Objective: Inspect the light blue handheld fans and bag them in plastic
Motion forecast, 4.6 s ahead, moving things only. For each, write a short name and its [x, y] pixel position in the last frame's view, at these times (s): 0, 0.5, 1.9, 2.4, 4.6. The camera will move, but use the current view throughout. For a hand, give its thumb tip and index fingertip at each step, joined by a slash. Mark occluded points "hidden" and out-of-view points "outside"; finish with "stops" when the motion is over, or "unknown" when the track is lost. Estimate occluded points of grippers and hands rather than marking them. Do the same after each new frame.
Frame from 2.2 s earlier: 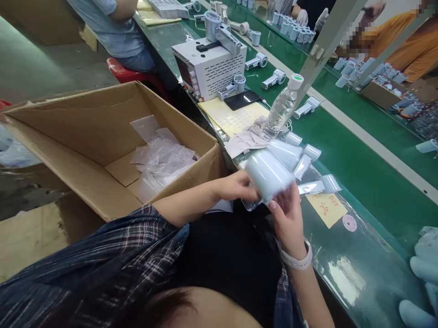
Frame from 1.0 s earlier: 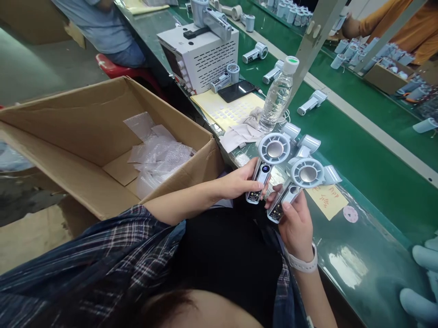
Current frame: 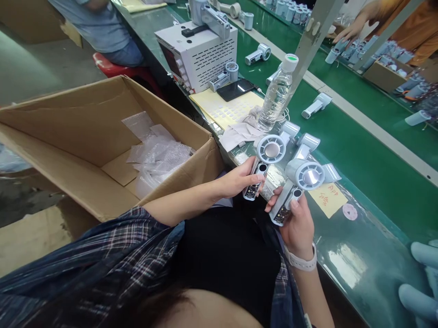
light blue handheld fan: [265, 162] [267, 161] [268, 172] [279, 178] [244, 146]
light blue handheld fan: [298, 187] [298, 183] [297, 196] [305, 196] hidden
left hand: [269, 177]/[263, 167] [271, 181]/[263, 166] [265, 178]/[269, 176] [271, 194]/[266, 176] [267, 108]/[254, 81]
right hand: [291, 196]/[283, 191] [294, 193]/[286, 190] [308, 195]/[291, 190] [316, 195]/[302, 185] unknown

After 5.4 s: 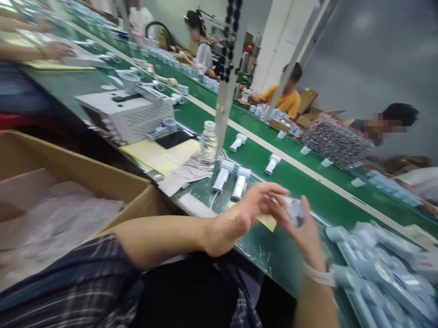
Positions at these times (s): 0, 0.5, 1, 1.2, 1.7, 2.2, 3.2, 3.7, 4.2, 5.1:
light blue handheld fan: [290, 210] [304, 221] [312, 227] stops
light blue handheld fan: [241, 195] [241, 195] [241, 195] [257, 193] [240, 178] [208, 172] [203, 175] [202, 177] [203, 178] [215, 184]
light blue handheld fan: [272, 163] [272, 163] [274, 165] [277, 164] [253, 182] [215, 169] [205, 171] [206, 172] [204, 171] [238, 195]

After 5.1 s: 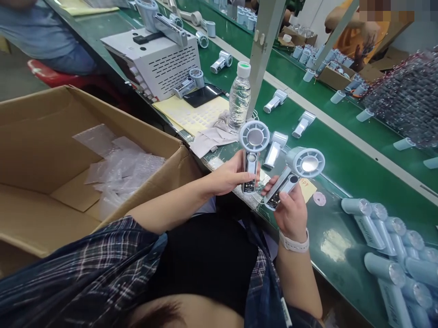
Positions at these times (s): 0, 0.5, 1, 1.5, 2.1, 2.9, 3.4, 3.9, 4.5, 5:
light blue handheld fan: [253, 151] [255, 156] [248, 153] [249, 155] [252, 158] [251, 162] [256, 167] [260, 170] [259, 177] [248, 177]
light blue handheld fan: [298, 173] [295, 174] [287, 176] [284, 177] [283, 177] [268, 176] [273, 182] [279, 190] [284, 190] [282, 193]
left hand: [260, 177]/[257, 159] [259, 181]/[258, 164] [255, 169]/[252, 158] [254, 172]/[252, 163] [256, 174]/[252, 164] [269, 184]/[255, 160] [269, 188]/[261, 168] [255, 178]/[261, 173] [254, 175]/[253, 170] [254, 186]/[256, 177]
right hand: [280, 191]/[280, 180] [279, 190]/[279, 181] [276, 186]/[275, 182] [273, 186]/[273, 182] [270, 186]/[270, 180] [256, 188]/[265, 174] unknown

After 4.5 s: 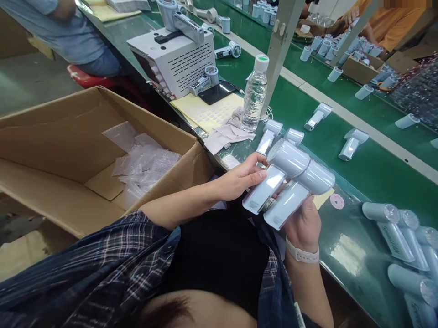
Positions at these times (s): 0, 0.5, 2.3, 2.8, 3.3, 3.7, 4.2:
light blue handheld fan: [275, 175] [265, 177] hidden [253, 119] [101, 168] [247, 141] [368, 201]
light blue handheld fan: [301, 190] [299, 193] [298, 210] [321, 208] [351, 204] [381, 201] [321, 195]
left hand: [271, 173]/[268, 168] [271, 184]/[271, 175] [256, 215]/[261, 182] [253, 119]/[249, 94] [142, 97]/[158, 43] [242, 123]/[246, 93] [304, 194]/[312, 168]
right hand: [310, 192]/[290, 182] [308, 189]/[289, 201] [281, 213]/[306, 190] unknown

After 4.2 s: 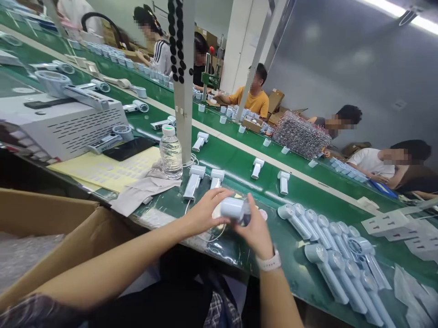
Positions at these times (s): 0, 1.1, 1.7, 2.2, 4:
light blue handheld fan: [233, 209] [251, 204] [266, 205] stops
light blue handheld fan: [245, 214] [270, 203] [282, 210] stops
light blue handheld fan: [283, 181] [283, 181] [293, 183] [279, 172] hidden
light blue handheld fan: [257, 168] [257, 168] [257, 168] [269, 170] hidden
left hand: [229, 219]/[230, 195] [219, 206]/[221, 204] [219, 203]/[220, 205] [220, 199]/[220, 202] unknown
right hand: [230, 224]/[248, 195] [256, 217]/[264, 211] [287, 195]/[293, 194] [266, 176]/[271, 176] [228, 216]/[233, 217]

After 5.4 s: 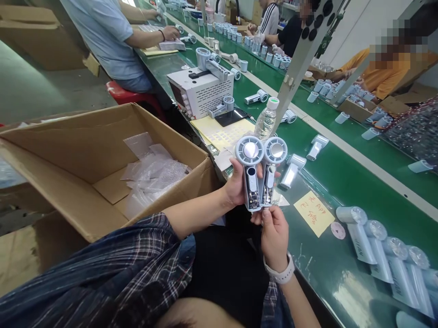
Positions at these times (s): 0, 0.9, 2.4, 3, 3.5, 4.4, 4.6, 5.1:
light blue handheld fan: [272, 165] [305, 189] [302, 206] [301, 210] [306, 209] [320, 225] [313, 227] [312, 224]
light blue handheld fan: [250, 168] [288, 209] [271, 186] [265, 183] [267, 180] [290, 193] [293, 209] [285, 202]
left hand: [234, 158]/[259, 178] [272, 219]/[282, 196] [271, 209]/[274, 195] [269, 197]/[263, 187] [271, 198]/[265, 187] [291, 205]/[289, 191] [290, 215]/[294, 209] [286, 223]/[284, 211]
right hand: [264, 207]/[258, 218] [281, 211]/[285, 196] [289, 219]/[286, 207] [291, 216]/[287, 210] [295, 215]/[296, 209] [322, 224]/[313, 220] [327, 227]/[300, 220] [322, 227]/[304, 218]

